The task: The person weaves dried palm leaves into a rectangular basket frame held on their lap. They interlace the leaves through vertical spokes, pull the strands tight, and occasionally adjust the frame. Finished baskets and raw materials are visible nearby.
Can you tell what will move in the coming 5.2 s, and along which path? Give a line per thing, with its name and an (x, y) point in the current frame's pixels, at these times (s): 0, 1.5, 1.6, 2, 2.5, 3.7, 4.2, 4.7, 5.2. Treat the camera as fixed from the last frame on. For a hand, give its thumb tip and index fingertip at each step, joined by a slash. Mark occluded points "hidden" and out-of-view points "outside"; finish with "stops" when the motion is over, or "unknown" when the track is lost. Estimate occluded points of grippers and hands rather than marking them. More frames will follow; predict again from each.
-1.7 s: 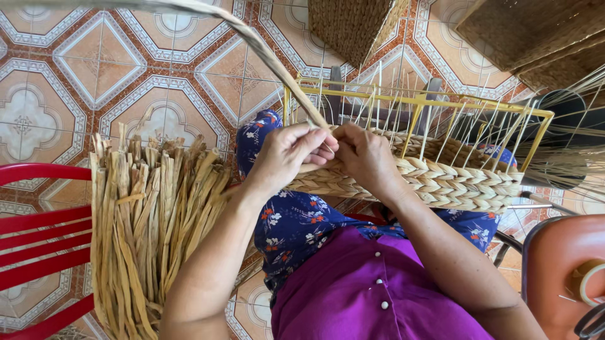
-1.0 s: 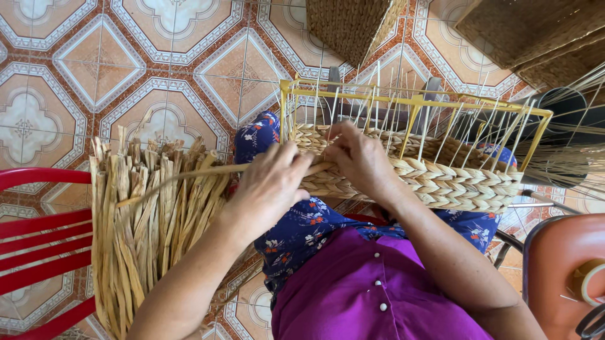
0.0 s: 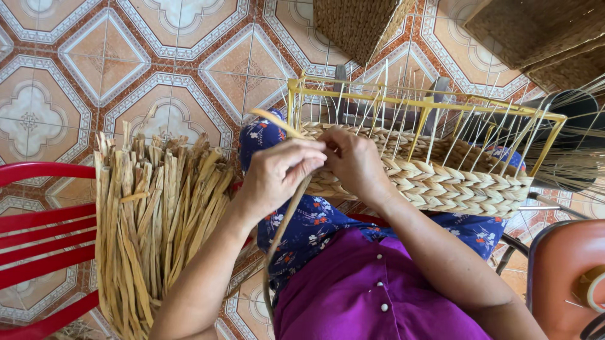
partly woven basket with yellow wire frame: (416, 153) (418, 153) (418, 152) (414, 153) (405, 152) (413, 153) (421, 157) (400, 173) (427, 186)
long dried palm leaf strand: (277, 241) (167, 87) (150, 118) (162, 177) (140, 176) (166, 231) (180, 196) (331, 208) (376, 250)
short dried palm leaf strand: (285, 127) hidden hidden hidden (281, 117) (294, 142) (340, 170) (396, 204) (465, 245)
left hand: (316, 157)/(316, 148) (301, 147)/(295, 135) (289, 148)/(278, 133) (281, 169)/(285, 149) (272, 136)/(272, 128) (283, 161)/(278, 146) (284, 138)/(288, 133) (281, 118)/(277, 89) (338, 210)/(306, 171)
right hand: (323, 147)/(322, 142) (310, 148)/(309, 143) (307, 151)/(308, 146) (309, 138)/(310, 133) (292, 147)/(295, 134) (304, 145)/(293, 124) (286, 150)/(302, 138) (433, 249)/(450, 230) (515, 220)/(537, 193)

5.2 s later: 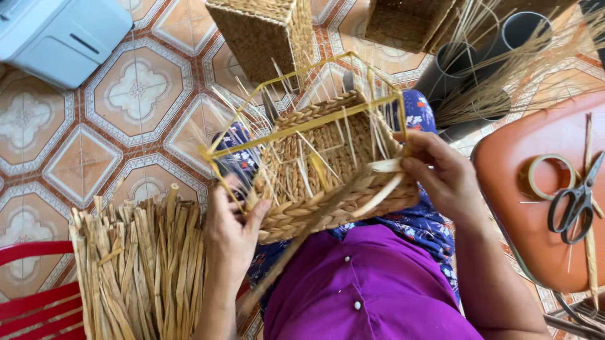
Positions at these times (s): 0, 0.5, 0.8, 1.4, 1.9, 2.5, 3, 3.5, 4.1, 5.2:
partly woven basket with yellow wire frame: (321, 156) (324, 151) (324, 151) (321, 154) (324, 156) (324, 153) (328, 150) (327, 152) (339, 157) (337, 163)
long dried palm leaf strand: (312, 225) (323, 200) (313, 196) (414, 63) (274, 204) (258, 217) (268, 236) (271, 250) (302, 244) (308, 248)
short dried palm leaf strand: (380, 195) (385, 187) (393, 196) (392, 192) (394, 198) (374, 168) (396, 156) (371, 178) (389, 174) (397, 178)
left hand: (257, 198)/(226, 178) (333, 214)/(321, 193) (315, 202)/(329, 194) (404, 156)/(400, 153) (360, 189)/(358, 172) (370, 178)/(381, 163) (398, 169)/(391, 168) (364, 189)/(357, 184) (112, 250)/(108, 241) (102, 255)/(85, 257)
right hand: (407, 159)/(408, 132) (409, 154)/(416, 127) (414, 165)/(411, 148) (418, 151)/(416, 141) (403, 154)/(401, 151) (395, 164)/(394, 154) (402, 159)/(401, 152) (396, 161)/(400, 157) (424, 168)/(418, 145) (442, 179)/(432, 172)

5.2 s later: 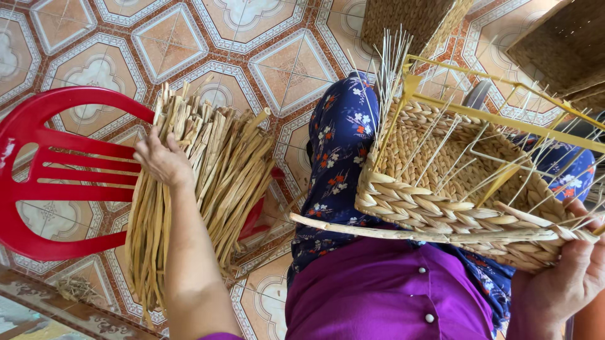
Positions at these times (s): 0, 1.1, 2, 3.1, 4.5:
partly woven basket with yellow wire frame: (468, 170) (508, 163) (494, 153) (479, 156) (484, 159)
long dried palm leaf strand: (416, 236) (368, 221) (383, 214) (383, 228) (417, 125)
short dried palm leaf strand: (529, 217) (546, 211) (550, 227) hidden hidden
long yellowish dried palm leaf strand: (156, 189) (336, 173) (346, 169) (352, 209) (323, 233)
left hand: (172, 135)/(159, 130) (482, 282)/(505, 250) (531, 228)/(533, 218) (487, 225)/(508, 221) (505, 218)/(508, 210)
right hand: (584, 244)/(571, 230) (496, 285)/(516, 279) (537, 249)/(556, 250) (542, 204)/(548, 204) (510, 207)/(509, 198)

